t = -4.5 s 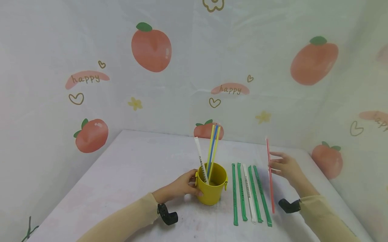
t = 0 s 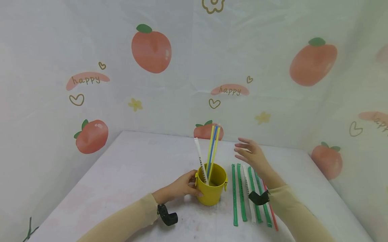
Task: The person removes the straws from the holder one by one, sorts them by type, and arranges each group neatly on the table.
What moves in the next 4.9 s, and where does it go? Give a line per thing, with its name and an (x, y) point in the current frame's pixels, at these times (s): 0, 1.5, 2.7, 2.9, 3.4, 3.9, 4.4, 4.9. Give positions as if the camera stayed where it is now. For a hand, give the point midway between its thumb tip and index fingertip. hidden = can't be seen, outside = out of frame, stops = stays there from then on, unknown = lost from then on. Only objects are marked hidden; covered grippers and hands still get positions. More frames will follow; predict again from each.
yellow straw: (214, 154) (214, 154) (217, 153) (219, 151) (225, 149) (235, 143) (249, 140) (260, 145)
right hand: (237, 145) (213, 153) (216, 151) (217, 149) (225, 142) (240, 133) (255, 128) (265, 135)

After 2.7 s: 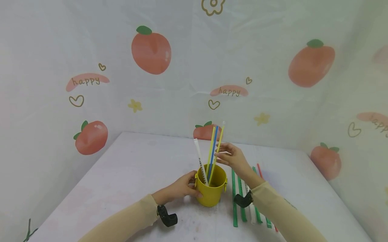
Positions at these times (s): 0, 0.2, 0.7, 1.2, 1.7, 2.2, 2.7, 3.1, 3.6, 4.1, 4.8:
yellow straw: (217, 153) (219, 152) (224, 150) (235, 143) (248, 141) (259, 146) (265, 155) (272, 161) (278, 171) (277, 183) (275, 197)
right hand: (215, 152) (217, 150) (225, 143) (239, 134) (254, 129) (264, 136) (268, 143) (274, 149) (279, 157) (276, 168) (270, 181)

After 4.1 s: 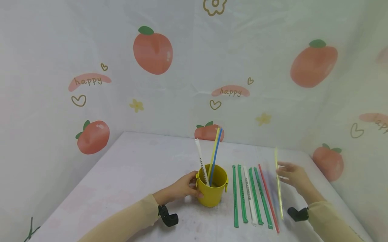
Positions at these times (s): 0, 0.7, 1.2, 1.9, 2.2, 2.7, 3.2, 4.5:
yellow straw: (279, 184) (276, 197) (275, 199) (275, 199) (275, 199) (275, 200) (275, 199) (266, 173)
right hand: (278, 169) (271, 181) (270, 184) (271, 185) (271, 185) (270, 185) (271, 185) (267, 162)

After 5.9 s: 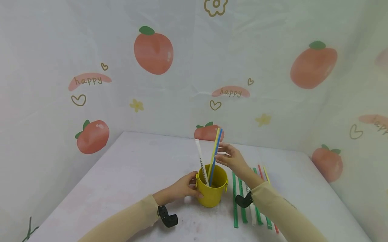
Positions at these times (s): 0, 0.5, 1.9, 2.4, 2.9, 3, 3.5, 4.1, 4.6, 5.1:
blue straw: (216, 157) (216, 157) (242, 138) (267, 135) (276, 150) (278, 153) (284, 171) (280, 190) (280, 197) (280, 199)
right hand: (215, 152) (214, 155) (246, 131) (272, 126) (280, 138) (281, 141) (282, 157) (277, 175) (276, 182) (276, 184)

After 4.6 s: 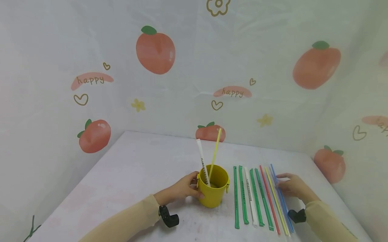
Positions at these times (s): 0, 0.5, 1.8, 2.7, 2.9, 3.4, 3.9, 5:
right hand: (278, 183) (278, 185) (278, 186) (277, 181) (277, 172) (255, 149) (232, 146) (213, 155)

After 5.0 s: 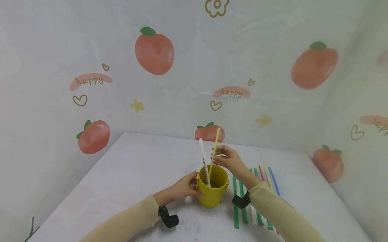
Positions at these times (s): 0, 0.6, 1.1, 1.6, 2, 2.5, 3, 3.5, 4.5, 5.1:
yellow straw: (214, 155) (224, 149) (252, 135) (277, 143) (283, 157) (286, 173) (288, 192) (287, 200) stops
right hand: (212, 155) (225, 145) (254, 130) (280, 134) (285, 147) (286, 164) (287, 178) (285, 184) (284, 188) (283, 188)

